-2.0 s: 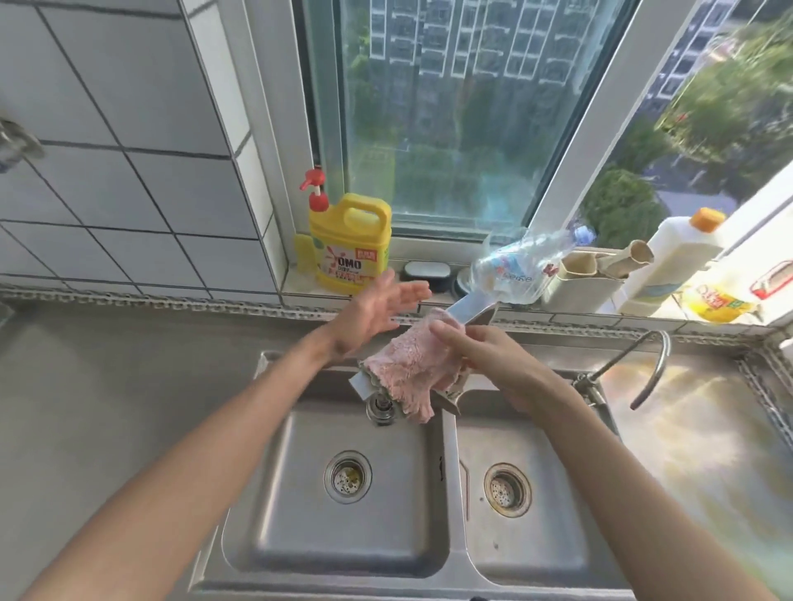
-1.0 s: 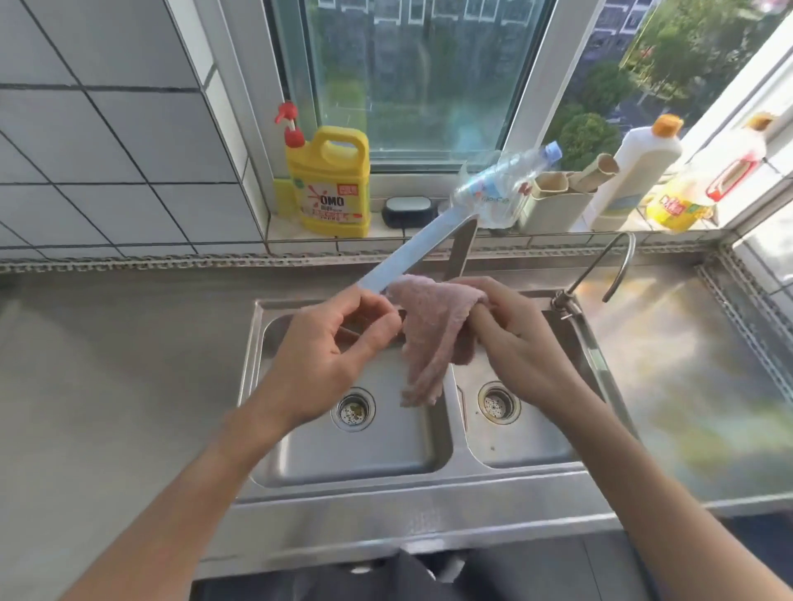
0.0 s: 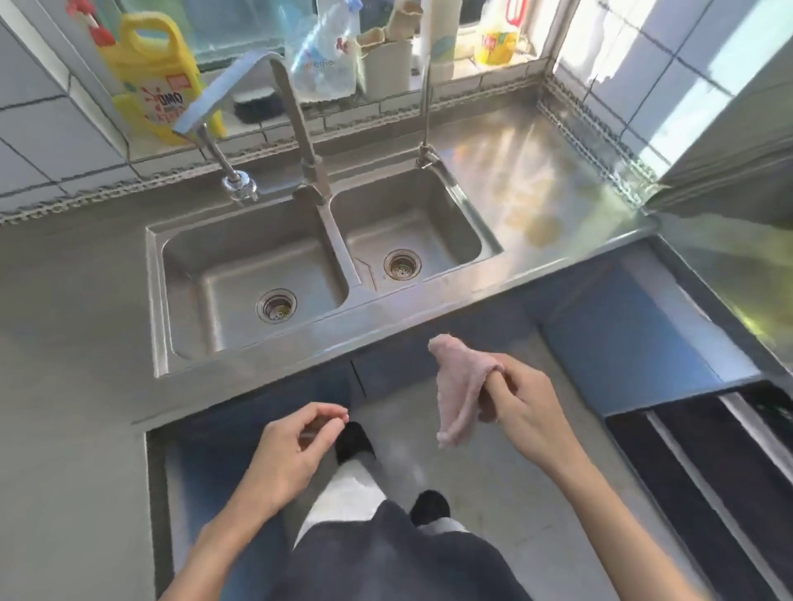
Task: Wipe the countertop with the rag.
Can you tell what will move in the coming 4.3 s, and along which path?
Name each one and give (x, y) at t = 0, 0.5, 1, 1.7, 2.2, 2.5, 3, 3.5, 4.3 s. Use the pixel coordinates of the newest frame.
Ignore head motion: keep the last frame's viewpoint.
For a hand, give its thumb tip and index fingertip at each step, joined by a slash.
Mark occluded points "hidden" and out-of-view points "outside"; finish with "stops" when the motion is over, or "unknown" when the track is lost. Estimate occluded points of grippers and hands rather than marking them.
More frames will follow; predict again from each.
pink rag: (461, 384) (628, 536) (750, 521) outside outside outside outside outside outside
left hand: (338, 424)/(348, 420) (453, 429)/(463, 433) (564, 382)/(566, 386) (695, 312)/(709, 312) (746, 237)/(751, 239) (720, 222)/(722, 221) (697, 228)/(687, 219) stops
right hand: (489, 369)/(462, 366) (671, 541)/(645, 515) outside/(771, 519) outside outside outside outside outside (792, 315)/outside

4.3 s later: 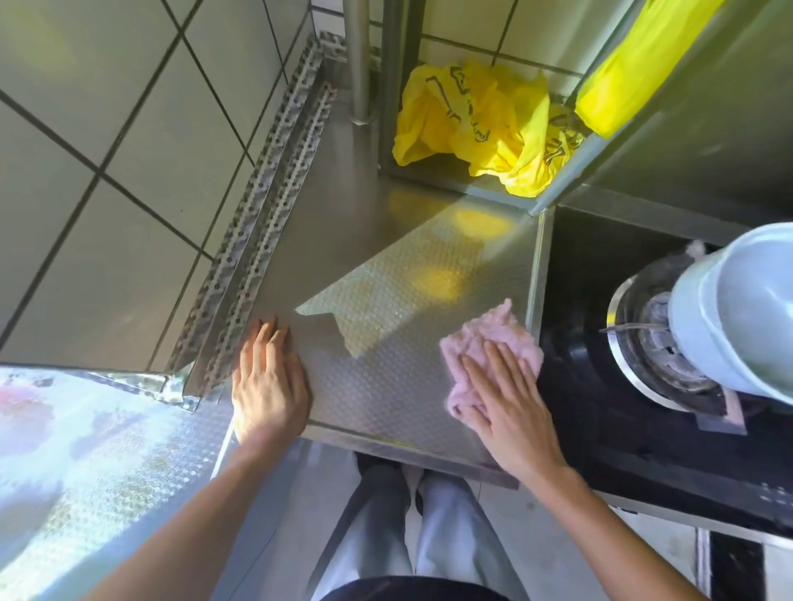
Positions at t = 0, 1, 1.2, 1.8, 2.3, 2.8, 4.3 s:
pink rag: (489, 356) (388, 333) (426, 359) (347, 318) (369, 275) (446, 341) (506, 293)
left hand: (290, 358)/(281, 335) (282, 353)/(270, 326) (283, 357)/(271, 330) (283, 359)/(271, 329) (283, 360)/(271, 329) (287, 362)/(272, 328) (324, 324)/(300, 298)
right hand: (464, 402)/(467, 357) (355, 382)/(360, 336) (411, 415)/(406, 364) (324, 368)/(322, 327) (337, 314)/(346, 281) (423, 380)/(421, 336) (474, 306)/(490, 267)

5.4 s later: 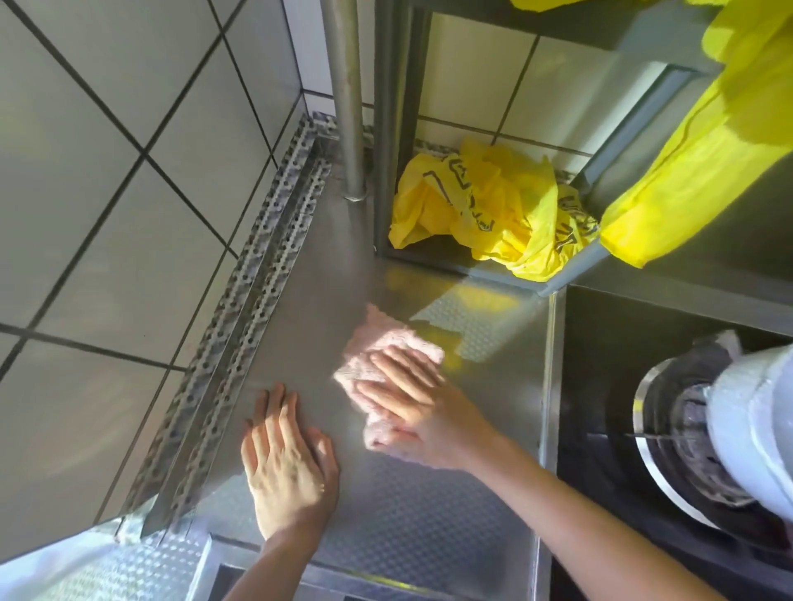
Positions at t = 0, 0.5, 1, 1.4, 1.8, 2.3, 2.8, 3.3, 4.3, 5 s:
pink rag: (388, 368) (332, 263) (336, 287) (320, 302) (472, 327) (380, 339) (366, 309) (493, 380) (461, 427) (530, 506)
left hand: (308, 435)/(287, 398) (309, 433)/(288, 398) (311, 435)/(289, 397) (311, 434)/(287, 398) (311, 432)/(287, 397) (311, 432)/(286, 400) (308, 431)/(285, 397) (261, 478)/(244, 438) (258, 491)/(243, 445) outside
right hand: (375, 425)/(369, 379) (312, 301)/(319, 282) (319, 343)/(311, 295) (300, 358)/(296, 311) (439, 348)/(453, 314) (362, 387)/(359, 349) (326, 347)/(337, 312) (484, 424)/(471, 369) (416, 459)/(432, 406) (519, 514)/(501, 482)

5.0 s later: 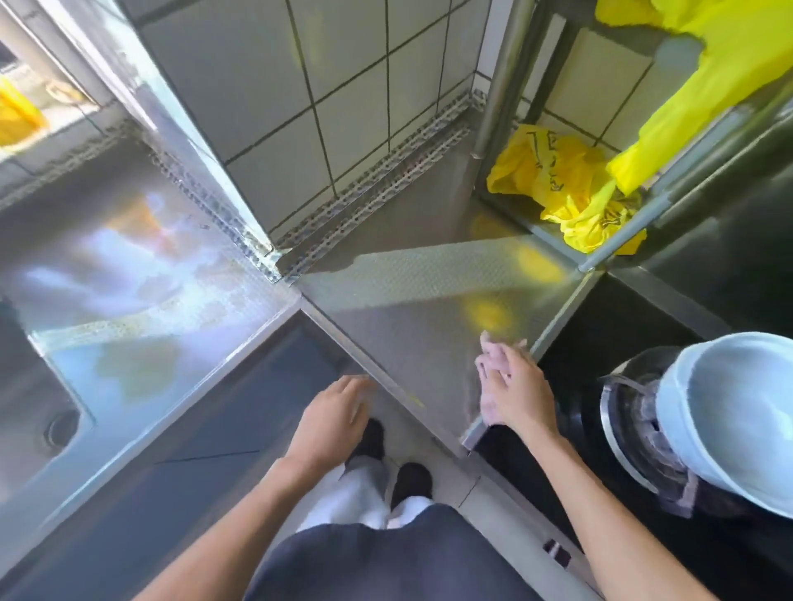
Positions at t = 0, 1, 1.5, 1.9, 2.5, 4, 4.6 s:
pink rag: (498, 369) (238, 439) (166, 349) (168, 347) (124, 355) (185, 334) (207, 292)
left hand: (362, 402)/(373, 388) (76, 592)/(81, 589) (51, 435)/(60, 425) (77, 411)/(88, 407) (77, 428)/(79, 409) (64, 409)/(76, 402) (37, 352)/(54, 373)
right hand: (488, 369)/(486, 348) (222, 434)/(209, 414) (148, 337)/(145, 317) (160, 399)/(148, 359) (113, 404)/(99, 376) (190, 381)/(169, 353) (199, 338)/(192, 296)

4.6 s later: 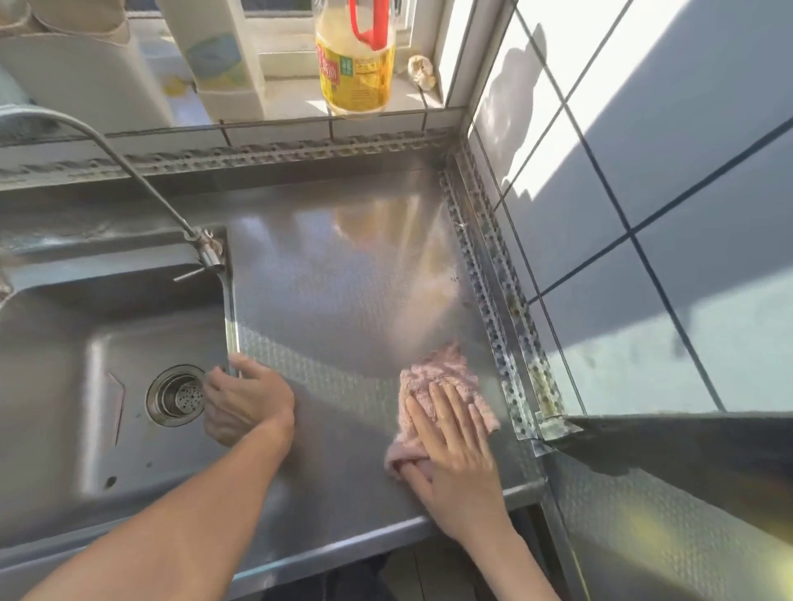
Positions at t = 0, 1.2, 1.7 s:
pink rag: (440, 403) (312, 280) (407, 217)
right hand: (403, 457)/(420, 395) (288, 333)/(279, 292) (366, 232)/(382, 202)

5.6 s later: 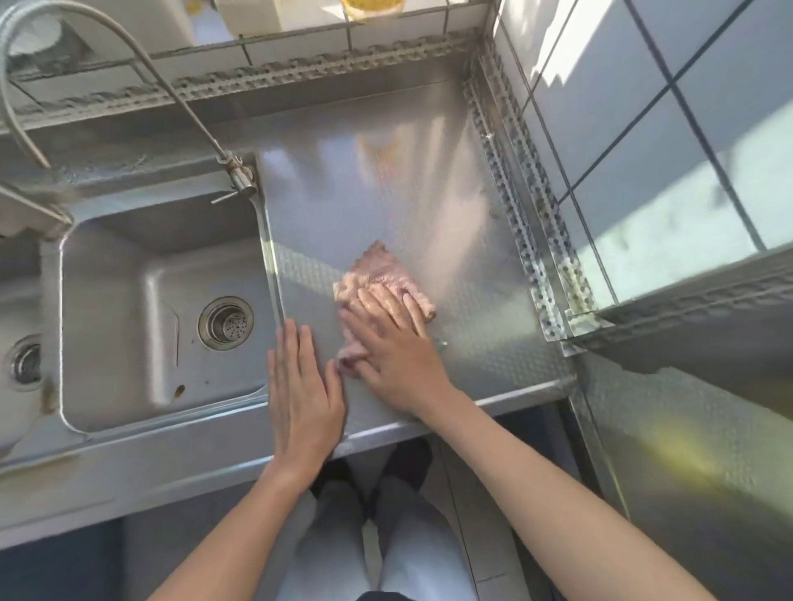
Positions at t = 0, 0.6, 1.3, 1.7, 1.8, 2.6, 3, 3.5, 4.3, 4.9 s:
pink rag: (382, 297) (392, 295) (338, 359) (390, 372) (357, 379) (140, 445) (226, 422) (142, 445) (122, 450) (36, 462)
left hand: (327, 364)/(297, 329) (327, 361)/(299, 328) (253, 483)/(239, 439) (246, 502)/(229, 446) (202, 511)/(188, 461) (115, 560)/(90, 498) (49, 579)/(26, 529) (59, 584)/(27, 531) outside outside
right hand: (354, 358)/(348, 312) (360, 351)/(359, 305) (299, 409)/(302, 358) (359, 410)/(367, 359) (314, 403)/(331, 355) (95, 479)/(107, 431) (197, 451)/(199, 401) (126, 487)/(114, 443) (96, 485)/(96, 438) (7, 507)/(23, 449)

